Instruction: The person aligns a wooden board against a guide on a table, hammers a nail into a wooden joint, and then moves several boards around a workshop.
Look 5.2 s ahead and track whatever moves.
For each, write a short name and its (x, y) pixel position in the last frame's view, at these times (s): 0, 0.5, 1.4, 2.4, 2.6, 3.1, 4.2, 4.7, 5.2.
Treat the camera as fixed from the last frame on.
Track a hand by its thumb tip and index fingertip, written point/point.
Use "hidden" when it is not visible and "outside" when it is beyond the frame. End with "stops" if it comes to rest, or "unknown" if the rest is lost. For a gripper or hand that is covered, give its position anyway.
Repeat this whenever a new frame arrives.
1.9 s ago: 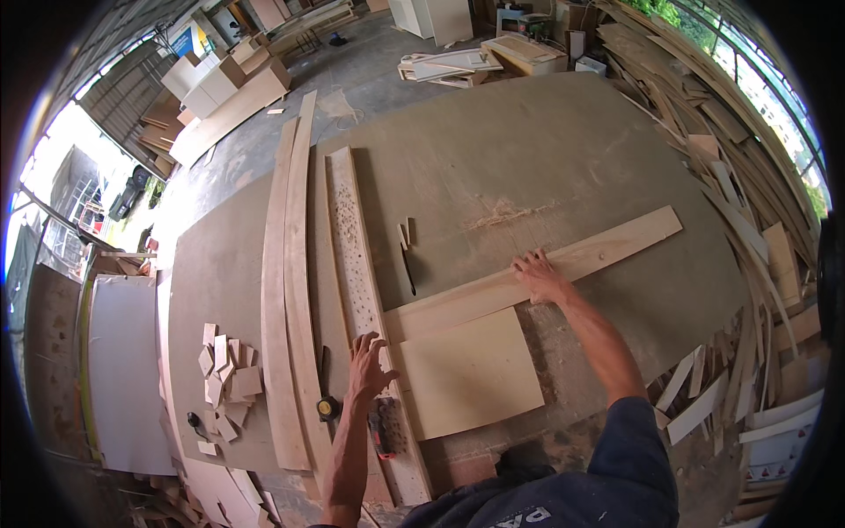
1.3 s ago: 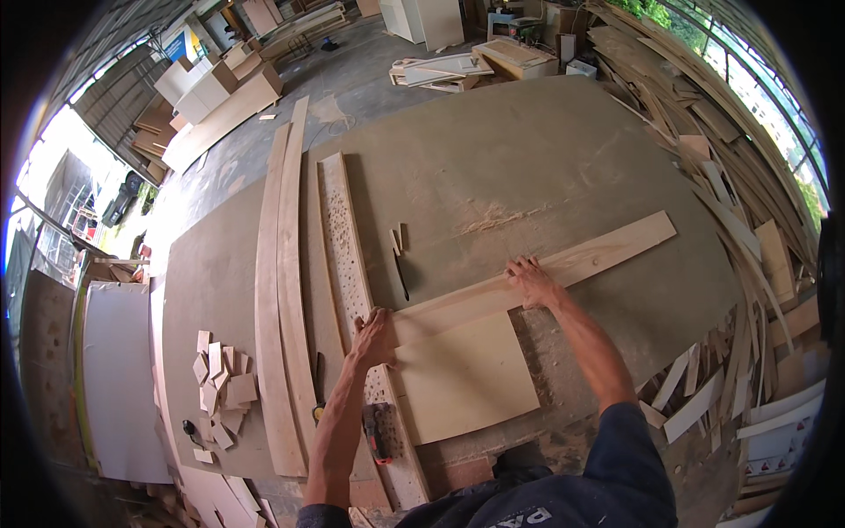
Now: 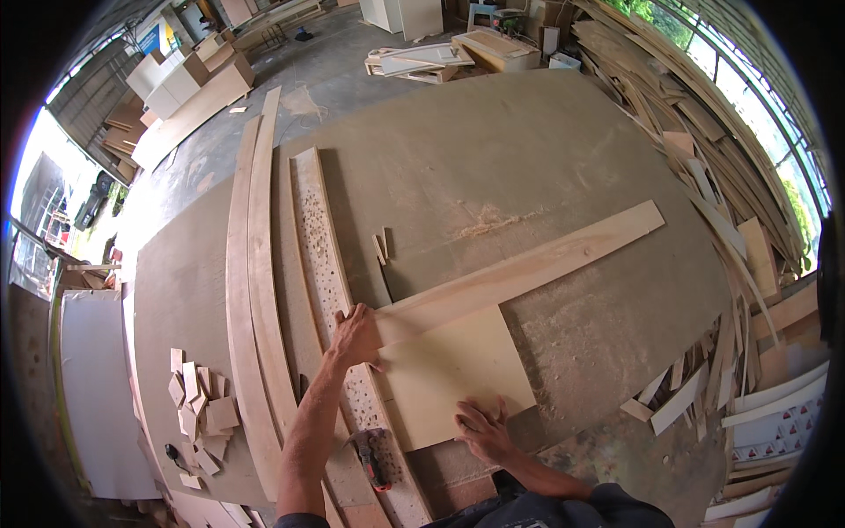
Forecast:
long light wooden plank: (526, 272) (526, 244) (526, 232) (525, 234) (544, 242) (516, 284) (528, 288) (523, 290) (519, 274)
rectangular plywood panel: (456, 376) (446, 351) (456, 392) (459, 390) (459, 390) (459, 390) (459, 390) (457, 392) (456, 375)
small plywood square: hidden (375, 298) (381, 344) (191, 373) stops
left hand: (376, 374)/(374, 323) (369, 345)/(363, 287) (378, 371)/(368, 325) (280, 431)/(268, 430) (293, 436)/(278, 429) (335, 409)/(319, 396) (390, 383)/(376, 328) (384, 385)/(371, 330) (383, 370)/(371, 315)
right hand: (460, 439)/(458, 420) (448, 413)/(445, 396) (462, 453)/(458, 439) (540, 245)/(522, 215) (564, 261)/(552, 224) (529, 305)/(510, 266) (524, 305)/(511, 279) (463, 453)/(463, 429) (462, 437)/(460, 416)

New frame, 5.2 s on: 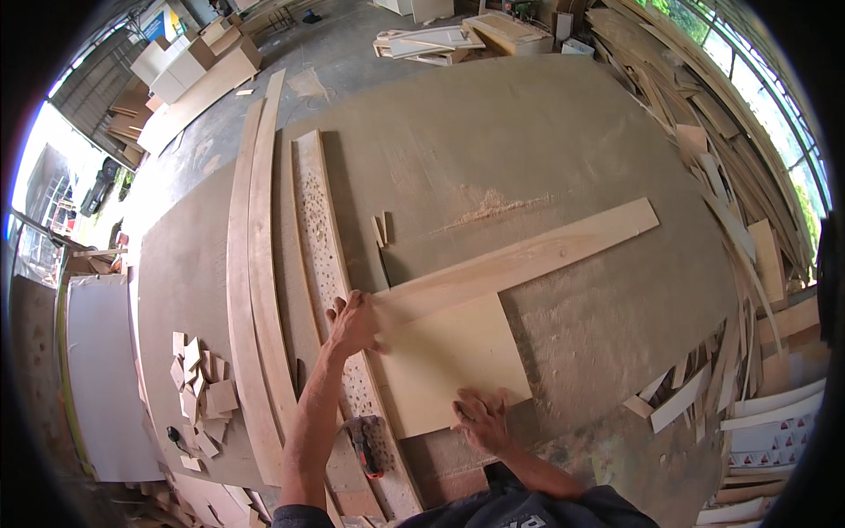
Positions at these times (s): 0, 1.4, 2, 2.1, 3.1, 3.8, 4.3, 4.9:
long light wooden plank: (520, 264) (514, 222) (511, 222) (514, 220) (509, 284) (517, 284) (518, 288) (512, 268)
rectangular plywood panel: (453, 364) (453, 387) (457, 392) (457, 392) (457, 392) (457, 392) (460, 389) (453, 367)
small plywood square: hidden (385, 347) (189, 363) stops
left hand: (379, 356)/(368, 300) (370, 349)/(367, 323) (227, 415)/(218, 414) (230, 421)/(220, 419) (373, 383)/(361, 364) (384, 378)/(376, 314) (386, 379)/(373, 317) (378, 363)/(367, 302)
right hand: (456, 427)/(455, 406) (459, 442)/(459, 425) (524, 239)/(515, 202) (525, 238)/(514, 200) (525, 304)/(504, 269) (525, 306)/(505, 279) (460, 447)/(460, 421) (455, 429)/(454, 406)

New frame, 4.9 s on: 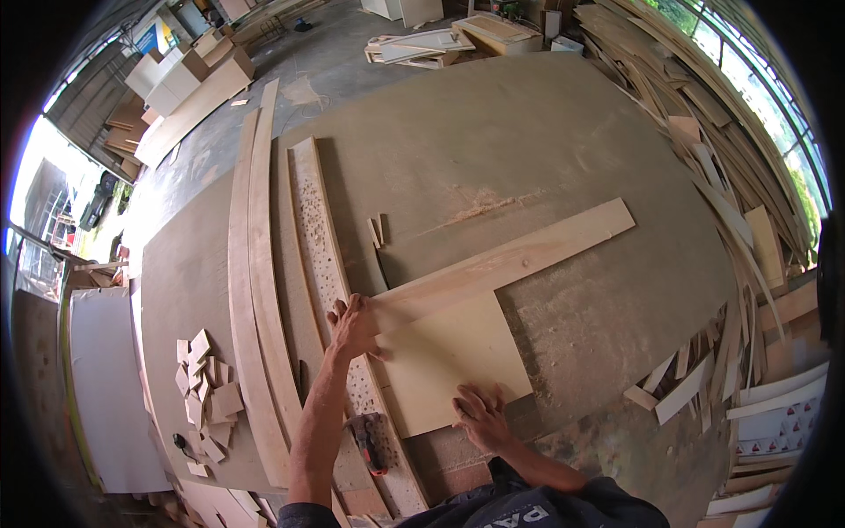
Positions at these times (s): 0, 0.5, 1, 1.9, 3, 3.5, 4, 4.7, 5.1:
long light wooden plank: (506, 263) (509, 236) (510, 226) (506, 222) (510, 276) (498, 288) (504, 288) (509, 288) (503, 279)
rectangular plywood panel: (452, 363) (444, 339) (437, 326) (451, 382) (457, 380) (457, 380) (457, 380) (459, 381) (456, 372)
small plywood square: hidden (369, 289) (366, 274) (355, 340) (200, 346) stops
left hand: (379, 362)/(366, 303) (371, 335)/(364, 282) (367, 318)/(361, 261) (334, 356)/(333, 346) (305, 413)/(298, 406) (364, 381)/(341, 356) (382, 373)/(369, 314) stops
right hand: (457, 425)/(455, 402) (448, 400)/(442, 380) (438, 385)/(437, 363) (475, 407)/(474, 383) (528, 283)/(512, 252) (510, 306)/(494, 287) (500, 301)/(488, 281) (470, 442)/(470, 414) (469, 433)/(466, 412)

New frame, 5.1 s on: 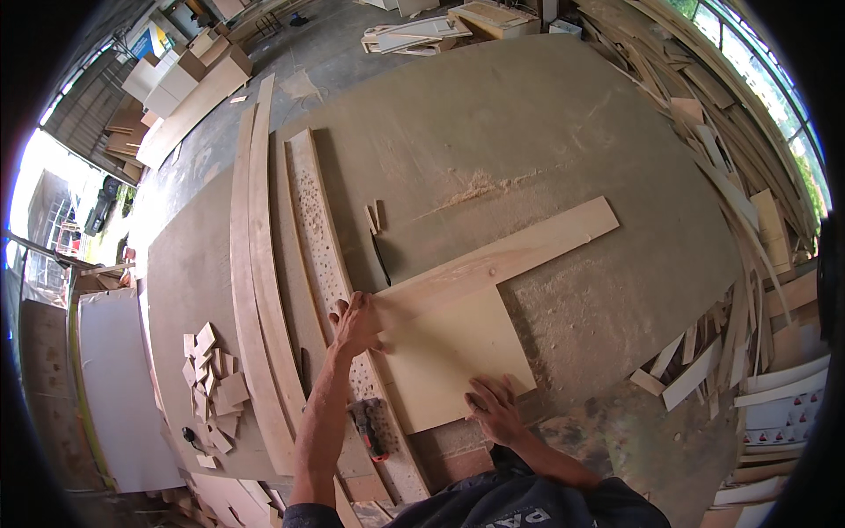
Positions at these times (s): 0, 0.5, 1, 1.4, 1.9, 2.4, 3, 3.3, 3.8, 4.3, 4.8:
long light wooden plank: (499, 261) (492, 238) (487, 216) (486, 211) (486, 211) (486, 211) (505, 224) (489, 254) (479, 269) stops
rectangular plywood panel: (456, 358) (448, 338) (435, 317) (438, 316) (453, 360) stops
small plywood square: hidden hidden (360, 271) (366, 265) (374, 313) (201, 370) (202, 354) stops
left hand: (382, 355)/(370, 299) (375, 336)/(364, 280) (359, 311)/(349, 252) (365, 307)/(353, 254) (370, 335)/(360, 303) (219, 403)/(213, 406) (292, 429)/(282, 427) (313, 394)/(303, 387) (363, 363)/(346, 344) (379, 355)/(361, 295) (376, 355)/(360, 295)
right hand: (471, 419)/(467, 398) (466, 397)/(458, 380) (445, 377)/(442, 359) (449, 370)/(446, 353) (465, 422)/(461, 405) (494, 263)/(489, 253) (539, 232)/(518, 198) (520, 263)/(494, 230) (507, 278)/(488, 256) (501, 280)/(482, 258) (494, 290)/(485, 263)

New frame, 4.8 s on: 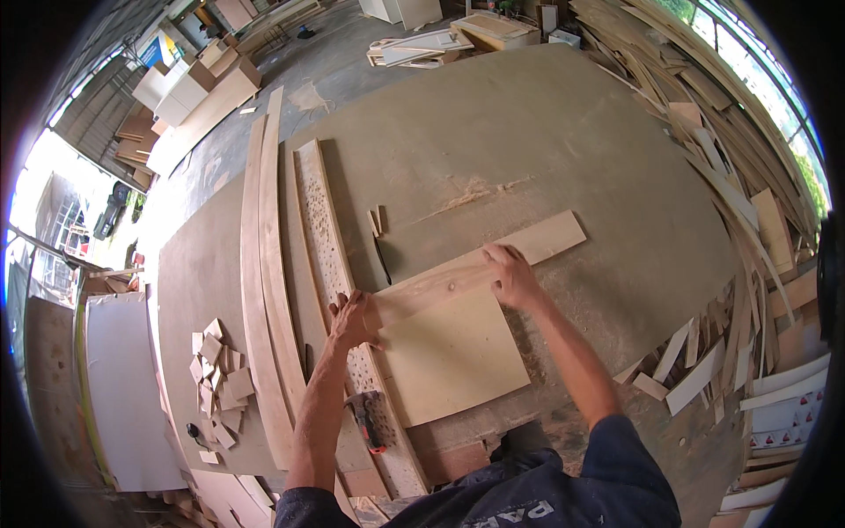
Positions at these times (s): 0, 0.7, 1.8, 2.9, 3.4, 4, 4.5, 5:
long light wooden plank: (479, 269) (483, 265) (476, 253) (477, 228) (467, 219) stops
rectangular plywood panel: (453, 356) (456, 355) (450, 341) (440, 317) (430, 308) (454, 354) stops
small plywood square: hidden hidden hidden (373, 272) (365, 264) (382, 308) (250, 324) (212, 344)
left hand: (379, 351)/(365, 294) (383, 354)/(375, 298) (373, 340)/(367, 281) (366, 312)/(361, 259) (359, 304)/(351, 251) (375, 326)/(372, 295) (248, 344)/(248, 337) (292, 428)/(290, 426)
right hand: (491, 289)/(483, 263) (464, 416)/(461, 390) (458, 403)/(451, 383) (443, 377)/(439, 356) (435, 366)/(432, 344) (458, 415)/(455, 396) (476, 368)/(477, 359) (503, 229)/(485, 198)

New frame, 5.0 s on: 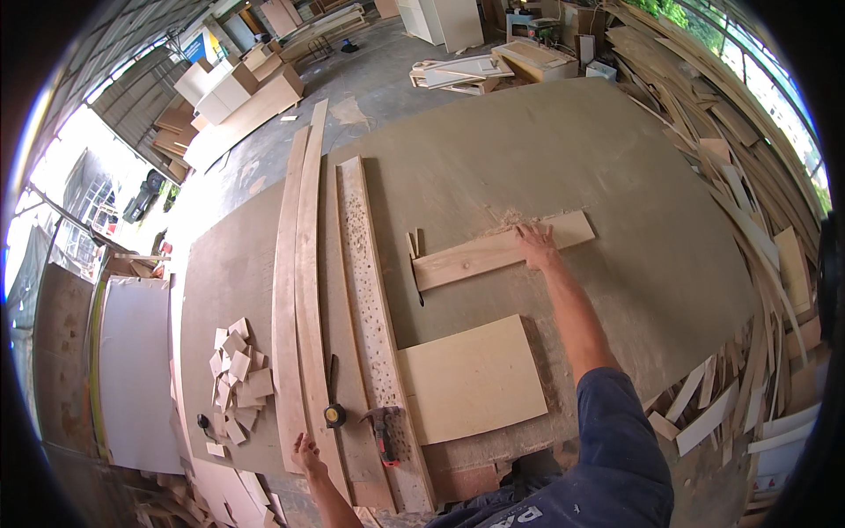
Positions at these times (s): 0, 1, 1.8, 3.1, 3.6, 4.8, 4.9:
long light wooden plank: (504, 249) (490, 306) (499, 303) (489, 285) (489, 260) (493, 252) (493, 252)
rectangular plywood panel: (474, 379) (474, 379) (474, 379) (474, 366) (466, 340) (477, 386) (477, 386)
small plywood square: hidden hidden hidden hidden (403, 291) (244, 341) (230, 349)
left hand: (304, 435)/(302, 432) (352, 399)/(346, 393) (413, 373)/(408, 311) (408, 359)/(402, 307) (400, 332)/(396, 283) (250, 362)/(251, 360) (239, 382)/(240, 382)
right hand: (533, 261)/(517, 229) (523, 308)/(504, 287) (523, 309)/(506, 291) (473, 427)/(472, 405) (464, 400)/(461, 379) (501, 315)/(502, 300) (503, 283)/(500, 262)

